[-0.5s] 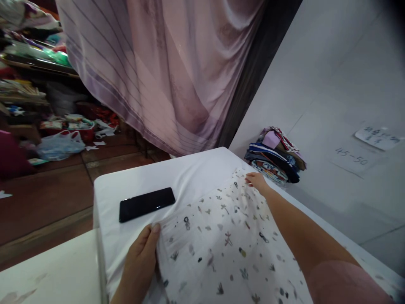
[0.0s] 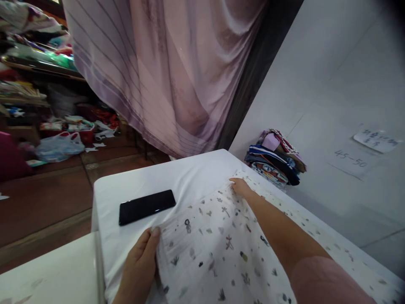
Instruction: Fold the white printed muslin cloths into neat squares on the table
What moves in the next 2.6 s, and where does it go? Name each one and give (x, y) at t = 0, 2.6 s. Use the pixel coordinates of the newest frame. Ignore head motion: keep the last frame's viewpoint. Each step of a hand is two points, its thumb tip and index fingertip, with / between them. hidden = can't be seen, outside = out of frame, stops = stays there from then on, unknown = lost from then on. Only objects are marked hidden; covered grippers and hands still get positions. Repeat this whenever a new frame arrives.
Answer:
white printed muslin cloth: (253, 249) (292, 281)

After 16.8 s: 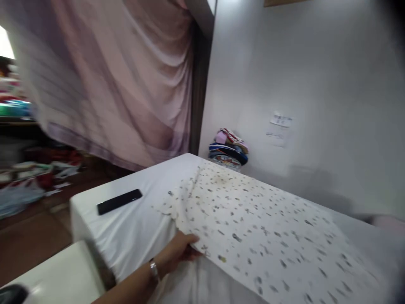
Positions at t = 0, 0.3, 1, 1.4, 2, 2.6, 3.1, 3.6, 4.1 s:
white printed muslin cloth: (263, 224) (255, 219) (245, 214) (232, 204) (222, 196) (213, 194) (206, 191) (200, 189) (203, 187)
left hand: (198, 238)/(198, 240) (196, 244)/(195, 247) (173, 211)/(180, 208) (162, 201)/(166, 201) (161, 188)/(162, 191) (163, 198)/(168, 193) (155, 189)/(158, 190) (153, 189)/(154, 190) (151, 188)/(152, 191)

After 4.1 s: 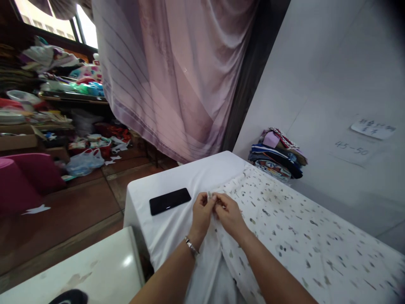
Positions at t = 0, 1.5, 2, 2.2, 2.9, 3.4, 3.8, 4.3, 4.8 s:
white printed muslin cloth: (301, 224) (315, 214) (315, 214) (310, 212) (288, 204) (299, 216) (313, 241) (350, 282) outside
left hand: (215, 197)/(213, 199) (252, 264)/(253, 266) unknown
right hand: (217, 204)/(210, 198) (259, 182)/(258, 179) (272, 181)/(273, 180) unknown

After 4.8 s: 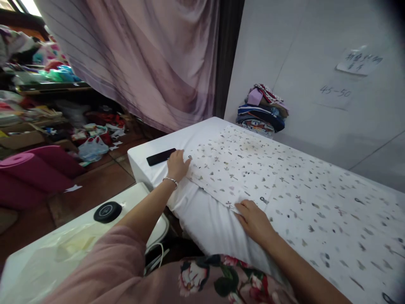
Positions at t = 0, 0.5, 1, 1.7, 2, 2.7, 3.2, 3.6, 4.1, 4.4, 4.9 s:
white printed muslin cloth: (288, 187) (289, 186) (288, 184) (286, 185) (286, 186) (282, 183) (276, 174) stops
left hand: (191, 160)/(186, 152) (217, 191)/(220, 192) (217, 187)/(218, 188) (218, 195)/(216, 197) (218, 193)/(215, 196) (213, 197)/(215, 198) (220, 200)/(216, 201) (203, 185)/(206, 183) (185, 170)/(189, 169) (187, 170)/(193, 171) (182, 173)/(191, 172)
right hand: (237, 214)/(233, 209) (243, 204)/(239, 205) (246, 205)/(241, 206) (243, 213)/(239, 215) (244, 214)/(237, 214) (236, 212)/(228, 207) (234, 209)/(224, 201) (228, 206)/(220, 204) (225, 201)/(219, 200) (230, 203)/(222, 199) (234, 214)/(220, 203)

